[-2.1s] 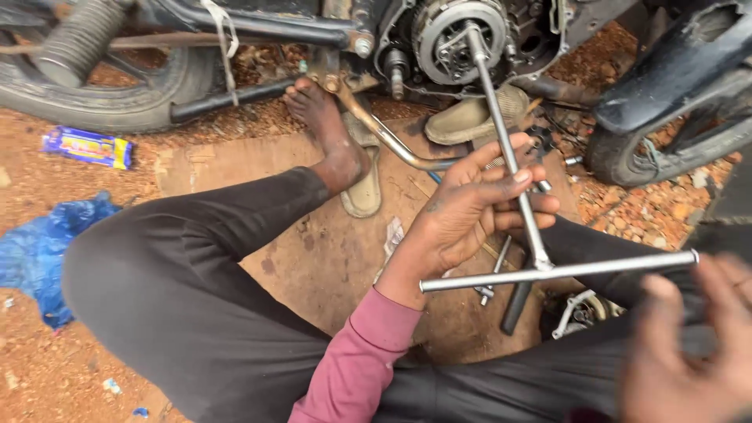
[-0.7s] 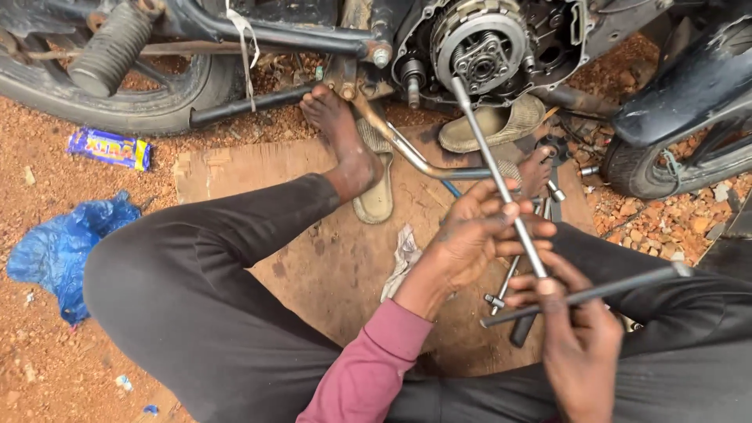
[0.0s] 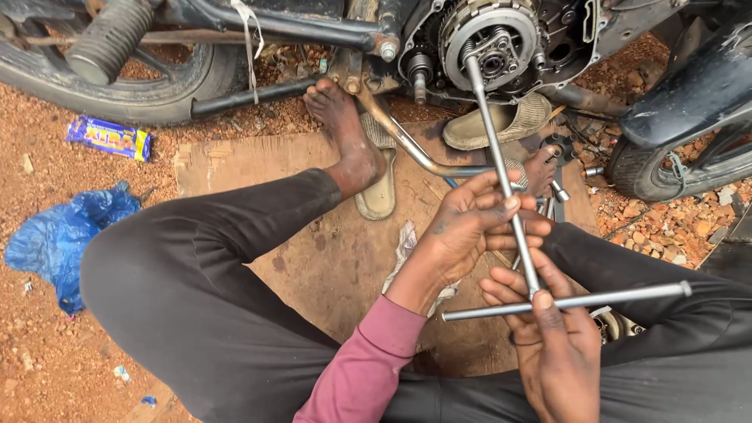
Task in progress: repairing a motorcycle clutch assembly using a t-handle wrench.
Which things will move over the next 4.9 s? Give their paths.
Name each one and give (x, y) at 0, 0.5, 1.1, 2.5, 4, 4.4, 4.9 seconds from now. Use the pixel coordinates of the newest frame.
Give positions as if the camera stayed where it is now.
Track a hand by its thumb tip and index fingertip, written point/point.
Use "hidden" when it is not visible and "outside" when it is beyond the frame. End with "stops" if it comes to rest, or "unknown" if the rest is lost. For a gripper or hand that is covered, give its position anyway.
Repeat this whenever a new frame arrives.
left hand: (511, 204)/(518, 176) (503, 187)/(517, 164) (507, 172)/(526, 154) (526, 207)/(533, 167) (502, 194)/(513, 158) stops
right hand: (536, 293)/(532, 255) (515, 295)/(502, 284) (518, 289)/(618, 262) (527, 296)/(558, 259) (532, 319)/(539, 278) (513, 331)/(506, 306) (532, 315)/(514, 297)

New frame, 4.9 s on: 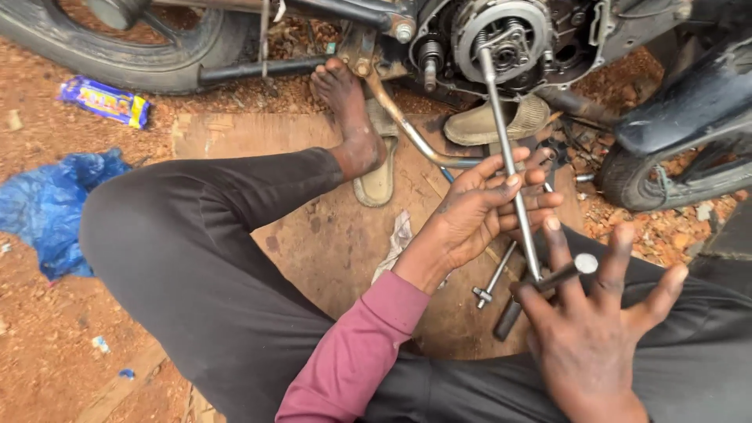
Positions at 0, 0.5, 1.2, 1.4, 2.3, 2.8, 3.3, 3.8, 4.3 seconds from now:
left hand: (516, 183)/(527, 154) (520, 185)/(533, 154) (518, 183)/(526, 154) (521, 178)/(533, 150) (517, 183)/(537, 168) (514, 167)/(533, 153) (521, 160)/(540, 144) (533, 128)/(535, 141) (532, 140)/(541, 151)
right hand: (539, 306)/(522, 287) (510, 323)/(527, 287) (478, 345)/(483, 285) (525, 334)/(521, 297) (481, 350)/(487, 289) (475, 335)/(495, 285) (486, 363)/(488, 344) (629, 342)/(674, 307) (631, 333)/(637, 267)

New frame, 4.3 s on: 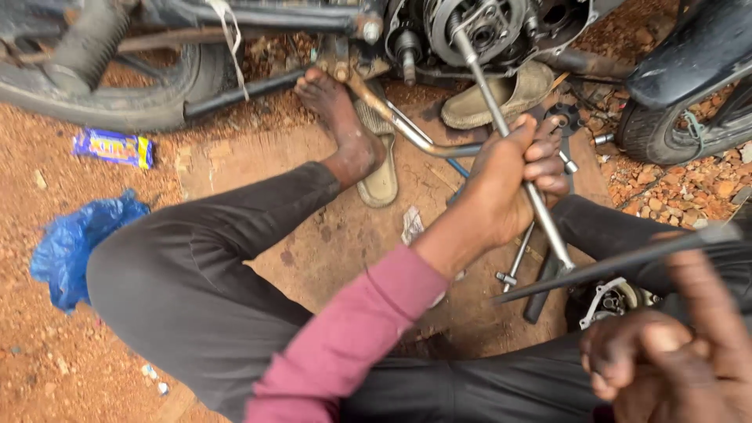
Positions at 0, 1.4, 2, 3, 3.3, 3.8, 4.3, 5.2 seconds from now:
long silver T-handle socket wrench: (512, 148) (548, 152) (552, 157) (555, 154) (549, 154) (541, 154) (543, 149) (528, 155)
left hand: (529, 118)/(541, 128) (571, 134)/(575, 127) (593, 139)/(590, 123) (604, 134)/(589, 155) (581, 144)/(584, 155) (576, 133)/(578, 141) (579, 132)/(577, 106) (560, 110)/(570, 128)
right hand: (655, 328)/(659, 252) (580, 269)/(549, 232) (573, 314)/(608, 299) (518, 333)/(516, 289) (614, 308)/(618, 277) (536, 331)/(517, 298) (553, 345)/(557, 269) (517, 354)/(547, 314)

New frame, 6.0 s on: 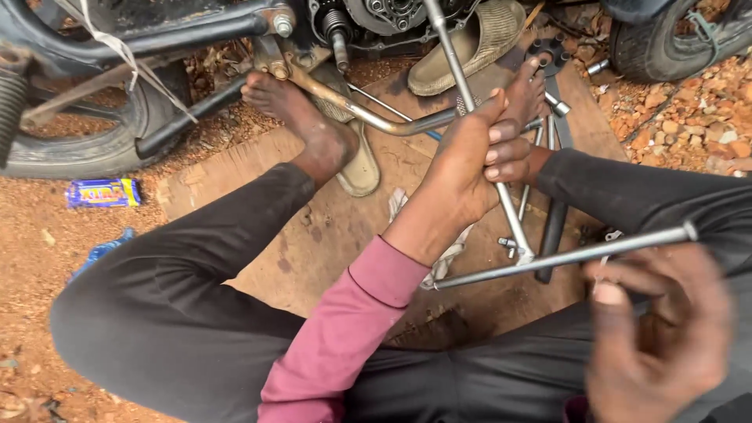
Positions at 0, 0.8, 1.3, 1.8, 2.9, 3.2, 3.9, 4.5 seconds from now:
long silver T-handle socket wrench: (478, 129) (519, 127) (480, 140) (492, 115) (469, 148) (475, 139) (476, 164) (392, 221)
left hand: (499, 90)/(506, 109) (530, 90)/(548, 81) (500, 96)/(511, 114) (488, 73)/(517, 91) (470, 83)/(488, 91) (499, 117)/(497, 139) (470, 133)/(493, 147) (414, 232)/(423, 236)
right hand: (586, 283)/(631, 245) (565, 261)/(591, 253) (530, 322)/(525, 301) (589, 322)/(589, 267) (526, 264)/(541, 243) (479, 143)/(460, 157) (478, 134)/(463, 152) (443, 148)/(445, 112)

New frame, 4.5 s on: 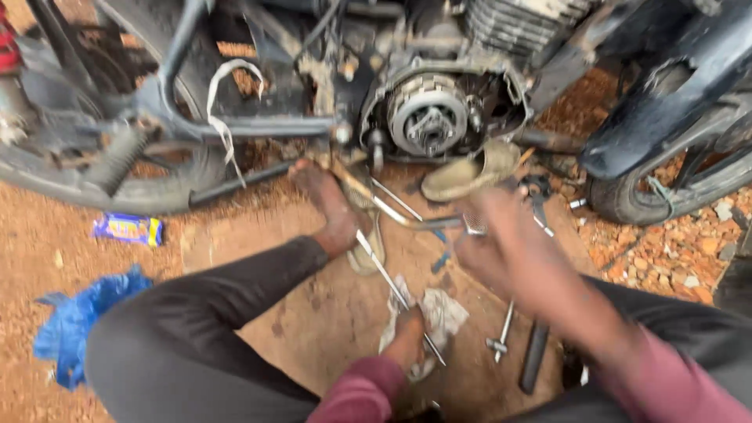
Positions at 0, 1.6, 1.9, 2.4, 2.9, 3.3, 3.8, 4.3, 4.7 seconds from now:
long silver T-handle socket wrench: (399, 296) (462, 259) (468, 242) (462, 231) (464, 231) (470, 214) (465, 223) (473, 210) (469, 217)
left hand: (419, 310)/(426, 316) (463, 257)/(483, 274) (469, 248)/(487, 244) (468, 233)/(480, 234) (484, 249)/(490, 223) (479, 227)/(495, 211) (482, 249)/(492, 225) (484, 242)/(494, 219) (482, 237)/(496, 217)
right hand: (463, 242)/(467, 215) (468, 355)/(497, 305) (484, 322)/(478, 290) (493, 309)/(466, 287) (510, 316)/(494, 284) (546, 375)/(562, 353) (501, 342)/(469, 313) (539, 361)/(541, 314) (457, 387)/(441, 323)

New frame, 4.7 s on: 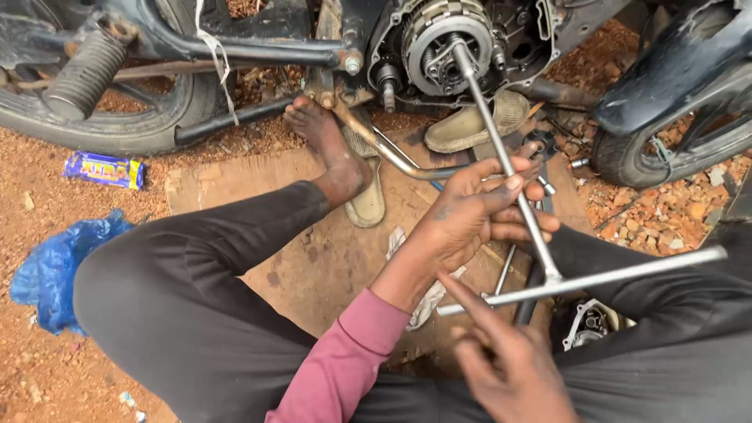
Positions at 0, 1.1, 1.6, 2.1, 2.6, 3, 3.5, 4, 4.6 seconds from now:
long silver T-handle socket wrench: (505, 162) (507, 152) (506, 165) (504, 176) (486, 206) (480, 200) (481, 204) (463, 205) (443, 245)
left hand: (520, 183)/(533, 165) (509, 161)/(527, 141) (505, 158)/(522, 144) (510, 165)/(518, 156) (494, 200)/(495, 190) (483, 186)/(489, 171) (492, 180)/(501, 190) (477, 206)/(479, 221) (452, 247)/(458, 252)
right hand: (473, 341)/(462, 276) (556, 339)/(567, 272) (556, 339)/(596, 272) (550, 342)/(553, 320) (497, 312)/(507, 279) (506, 304)/(484, 275) (572, 367)/(586, 326) (578, 327)/(574, 319) (446, 88)/(463, 41)

